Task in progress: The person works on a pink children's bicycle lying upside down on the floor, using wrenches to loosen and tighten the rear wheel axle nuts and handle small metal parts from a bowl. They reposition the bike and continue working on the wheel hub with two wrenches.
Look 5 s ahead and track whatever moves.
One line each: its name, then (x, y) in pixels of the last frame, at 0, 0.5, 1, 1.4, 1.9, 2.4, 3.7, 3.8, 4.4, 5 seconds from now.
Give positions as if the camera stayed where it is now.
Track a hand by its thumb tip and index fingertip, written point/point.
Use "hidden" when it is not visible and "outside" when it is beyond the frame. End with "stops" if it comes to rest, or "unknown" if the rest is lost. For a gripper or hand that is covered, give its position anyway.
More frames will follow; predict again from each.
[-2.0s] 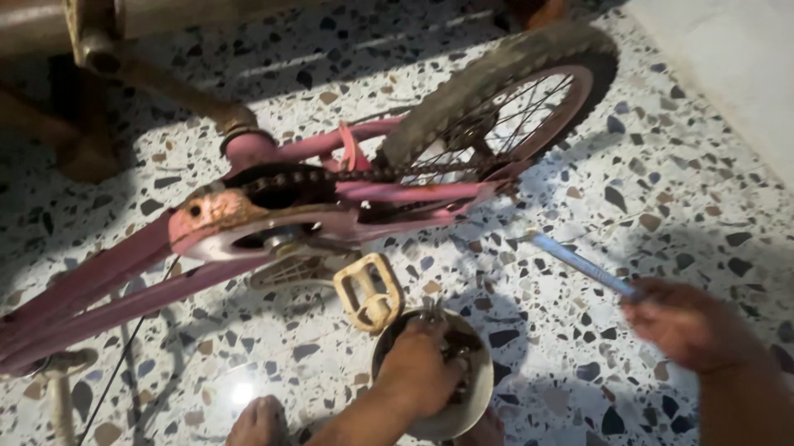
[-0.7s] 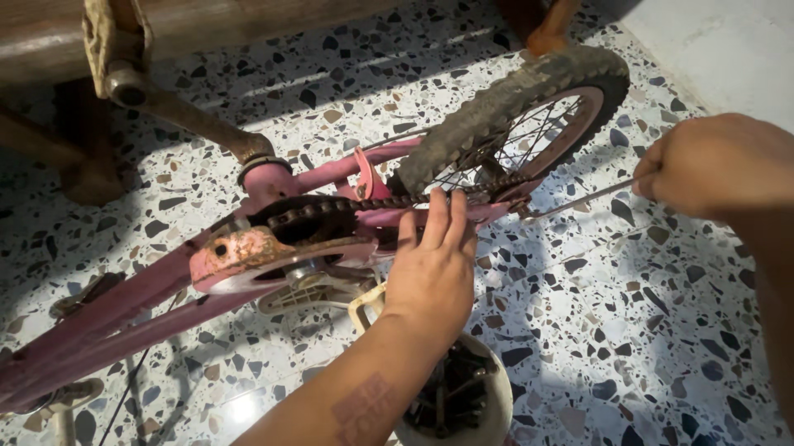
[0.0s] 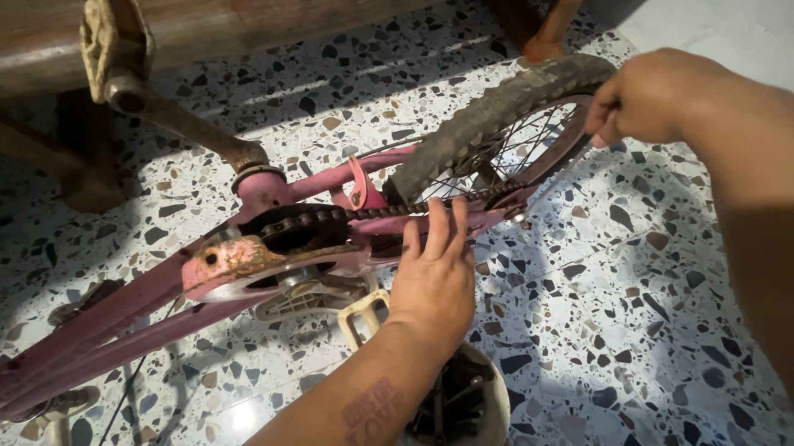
long silver combination wrench: (568, 167) (578, 171) (604, 194) (593, 182) (620, 169) (546, 251) hidden hidden hidden hidden
large dull steel combination wrench: hidden hidden hidden hidden hidden hidden (543, 375) (547, 374) (538, 348) (477, 426)
left hand: (466, 270)/(455, 242) (467, 273)/(456, 247) (462, 274)/(453, 254) (476, 347)/(480, 335) (472, 405)/(470, 402) (480, 384)/(459, 379) (490, 290)/(490, 297) (495, 281)/(495, 288) (451, 340)/(455, 330) (413, 353)/(420, 349)
right hand: (596, 140)/(592, 128) (603, 157)/(619, 130) (637, 187)/(655, 183) (613, 161)/(630, 157) (663, 145)/(672, 128) (557, 221)/(550, 190) (505, 335)/(497, 303) (497, 341)/(494, 317) (503, 319)/(489, 326) (503, 408)/(483, 401)

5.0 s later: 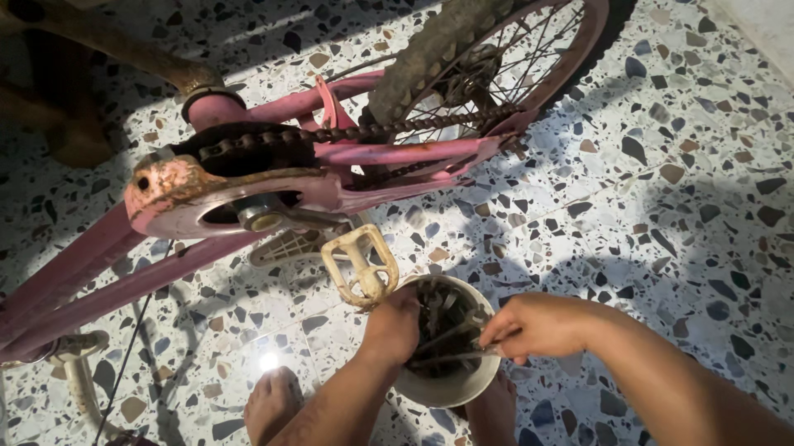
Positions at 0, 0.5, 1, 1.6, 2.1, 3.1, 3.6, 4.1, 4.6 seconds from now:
large dull steel combination wrench: (462, 356) (433, 334) stops
offset steel wrench: hidden hidden hidden (495, 267) (523, 275) hidden hidden hidden hidden
medium silver combination wrench: hidden hidden hidden hidden hidden (473, 298) (575, 196) (618, 124) (598, 105)
left hand: (413, 298)/(421, 295) (382, 301)/(377, 300) (384, 318)/(369, 313) (386, 325)/(384, 315) (416, 315)/(418, 305) (477, 298)/(467, 290) (521, 181)/(518, 184) (484, 216)/(484, 150) (460, 188)/(453, 135)
right hand: (502, 350)/(482, 343) (443, 302)/(428, 275) (442, 294)/(437, 285) (550, 265)/(561, 267) (561, 282)/(564, 282) (512, 305)/(502, 278) (623, 203)/(602, 196) (655, 105)/(642, 115) (628, 75)/(616, 88)

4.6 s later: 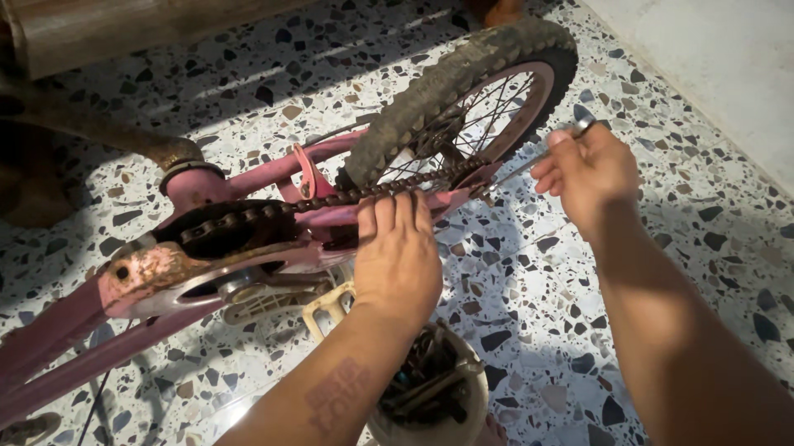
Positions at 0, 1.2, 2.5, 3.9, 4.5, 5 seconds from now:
medium silver combination wrench: (537, 159) (542, 162) (445, 272) (445, 204) (439, 165) (438, 187)
long shiny open-ended wrench: hidden hidden hidden (564, 207) (609, 132) (594, 132)
left hand: (420, 239)/(411, 191) (423, 230)/(427, 187) (445, 296)/(455, 296) (491, 222)/(481, 212) (438, 195)/(426, 200) (435, 211)/(419, 208)
right hand: (558, 134)/(550, 144) (563, 140)/(553, 149) (462, 361)/(446, 324) (599, 186)/(583, 202) (591, 125)/(587, 122) (576, 131)/(573, 129)

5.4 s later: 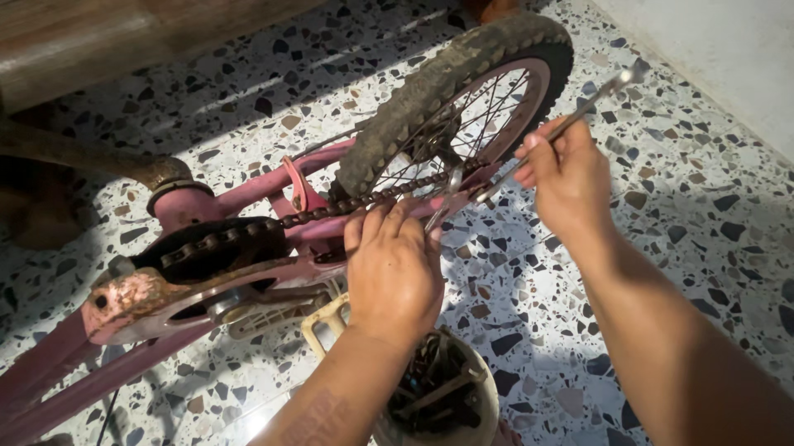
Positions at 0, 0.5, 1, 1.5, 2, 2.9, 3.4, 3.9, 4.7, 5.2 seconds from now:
medium silver combination wrench: (442, 213) (425, 236) (392, 260) (399, 267) (429, 290) (406, 241) (363, 234) (370, 255) (440, 283) (443, 293)
long shiny open-ended wrench: (555, 134) (529, 214) (426, 292) hidden hidden (409, 275) (359, 270) (365, 279) (431, 293) (434, 303)
small silver wrench: hidden hidden hidden hidden hidden hidden (499, 328) (536, 239) (519, 187) (509, 174)
left hand: (435, 233)/(419, 227) (440, 253)/(449, 245) (400, 272)/(416, 283) (417, 277)/(415, 288) (465, 348)/(448, 312) (437, 291)/(429, 280) (410, 285)/(408, 281) (415, 287)/(415, 289) (462, 300)/(454, 317) (460, 309)/(451, 334)
right hand: (536, 141)/(539, 140) (518, 219)/(512, 234) (440, 340)/(444, 295) (458, 376)/(441, 332) (457, 310)/(475, 312) (433, 384)/(433, 376) (533, 301)/(527, 307) (593, 226)/(578, 225) (542, 172)/(540, 168) (526, 156)/(527, 153)

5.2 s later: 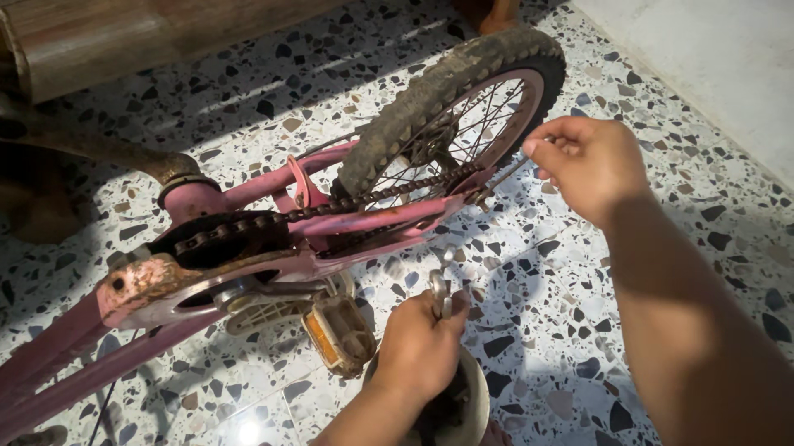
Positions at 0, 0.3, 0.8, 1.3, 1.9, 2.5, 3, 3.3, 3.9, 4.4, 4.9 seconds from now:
medium silver combination wrench: (447, 285) (449, 242) (431, 254) (420, 254) (424, 262) (431, 264) (410, 271) (406, 267) (393, 222) stops
long shiny open-ended wrench: (438, 295) (443, 273) (425, 273) (412, 273) (415, 278) (422, 279) (400, 283) (396, 282) (389, 254) (382, 244) (382, 248)
small silver wrench: (515, 167) (523, 170) (522, 165) (514, 206) (515, 204) (508, 198) (512, 215) (469, 264) (424, 270) (423, 257) (419, 257)
left hand: (464, 300)/(454, 325) (459, 275)/(452, 280) (452, 271)/(444, 301) (443, 272)/(446, 304) (447, 274)/(445, 303) (453, 276)/(448, 307) (440, 276)/(444, 307) (450, 284)/(443, 291) (426, 260)/(421, 250) (435, 247)/(444, 250) (432, 249)/(442, 247)
right hand: (532, 149)/(533, 147) (546, 140)/(546, 138) (544, 149)/(545, 132) (519, 220)/(510, 205) (538, 202)/(522, 201) (527, 194)/(513, 193) (531, 219)/(521, 212) (472, 284)/(463, 276) (450, 337)/(447, 320) (408, 366)/(406, 341) (394, 389)/(391, 356)

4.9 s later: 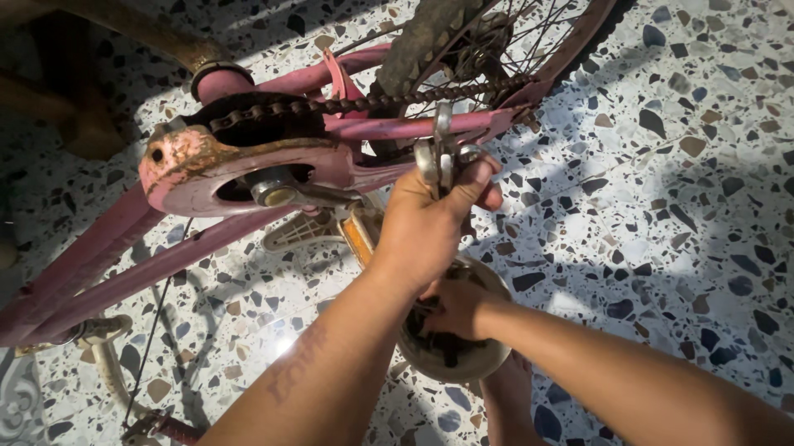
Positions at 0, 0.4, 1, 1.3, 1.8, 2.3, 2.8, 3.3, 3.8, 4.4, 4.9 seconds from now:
medium silver combination wrench: (443, 142) (438, 144) (430, 217) (447, 237) (459, 248) hidden hidden hidden hidden hidden hidden
long shiny open-ended wrench: (427, 168) (419, 169) (413, 237) (431, 259) (442, 264) (439, 235) (472, 284) (475, 297) (470, 302) stops
small silver wrench: (468, 180) (466, 163) (457, 221) (471, 238) (479, 245) hidden hidden hidden hidden hidden hidden
dark steel open-ended wrench: hidden hidden hidden hidden hidden (533, 215) (611, 138) (606, 124) (570, 87) (579, 149) (586, 130)
left hand: (484, 171)/(495, 169) (480, 176)/(494, 171) (472, 235)/(483, 230) (483, 255)/(492, 253) (489, 262)/(496, 262) (477, 240)/(466, 233) (502, 286)/(500, 280) (500, 304)/(493, 300) (491, 314)/(482, 307) (488, 307)/(478, 302) (490, 307)/(482, 305)
right hand: (427, 326)/(424, 294) (456, 289)/(454, 289) (487, 238)/(482, 256) (456, 310)/(456, 303) (477, 309)/(471, 293) (578, 202)/(563, 208) (659, 139)/(645, 144) (615, 99)/(603, 110) (547, 95)/(561, 96) (583, 159)/(580, 168) (619, 130)/(597, 135)

